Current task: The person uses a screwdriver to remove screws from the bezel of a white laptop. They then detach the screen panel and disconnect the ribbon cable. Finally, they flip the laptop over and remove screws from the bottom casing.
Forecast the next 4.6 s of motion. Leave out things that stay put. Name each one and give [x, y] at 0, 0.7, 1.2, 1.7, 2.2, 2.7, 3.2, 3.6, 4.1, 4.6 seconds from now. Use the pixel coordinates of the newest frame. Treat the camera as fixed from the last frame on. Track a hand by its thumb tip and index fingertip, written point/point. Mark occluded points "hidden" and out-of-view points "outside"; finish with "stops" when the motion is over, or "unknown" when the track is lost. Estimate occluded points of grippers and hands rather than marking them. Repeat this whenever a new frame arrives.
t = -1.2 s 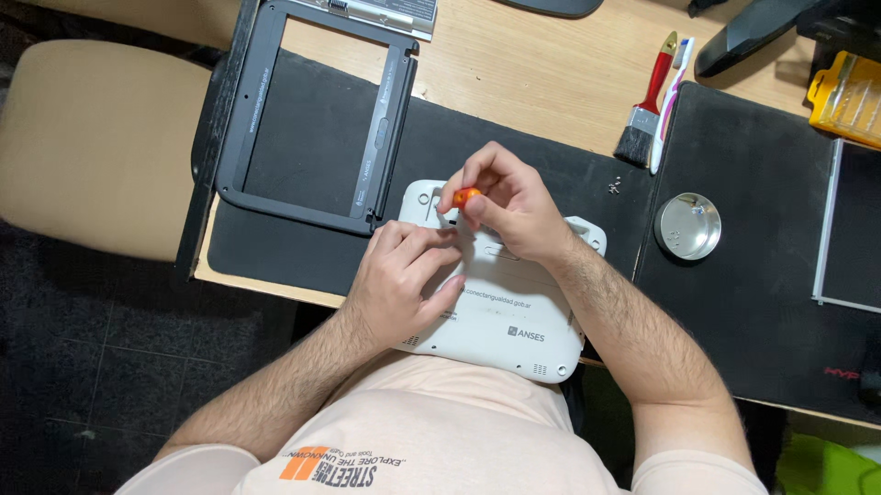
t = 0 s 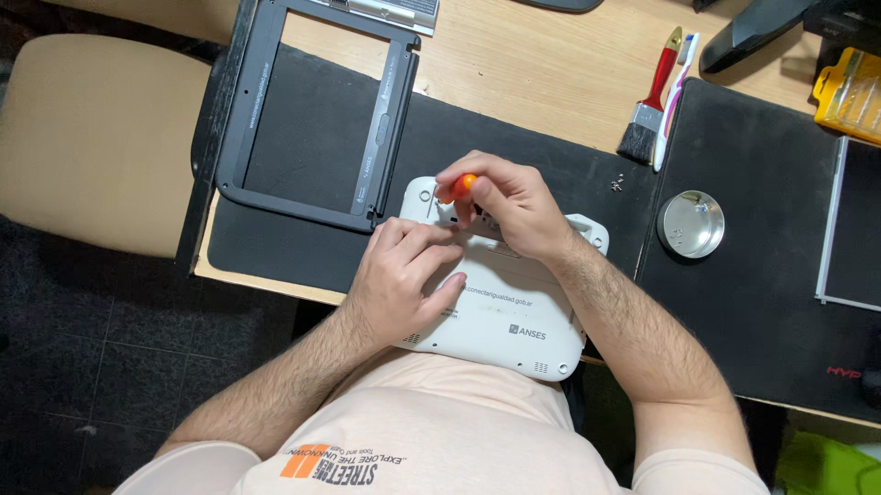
orange and red screwdriver: [458, 187] [461, 178] [463, 175] [464, 186] [457, 182] [464, 189] [464, 174] [478, 178] [698, 198] [773, 223]
right hand: [471, 180]/[440, 182] [467, 182]/[443, 152] [471, 175]/[444, 144] [461, 195]/[453, 169] [470, 179]/[435, 163] [456, 204]/[454, 171] [481, 168]/[446, 150] [507, 164]/[470, 154] [657, 202]/[678, 169] [749, 211]/[746, 215]

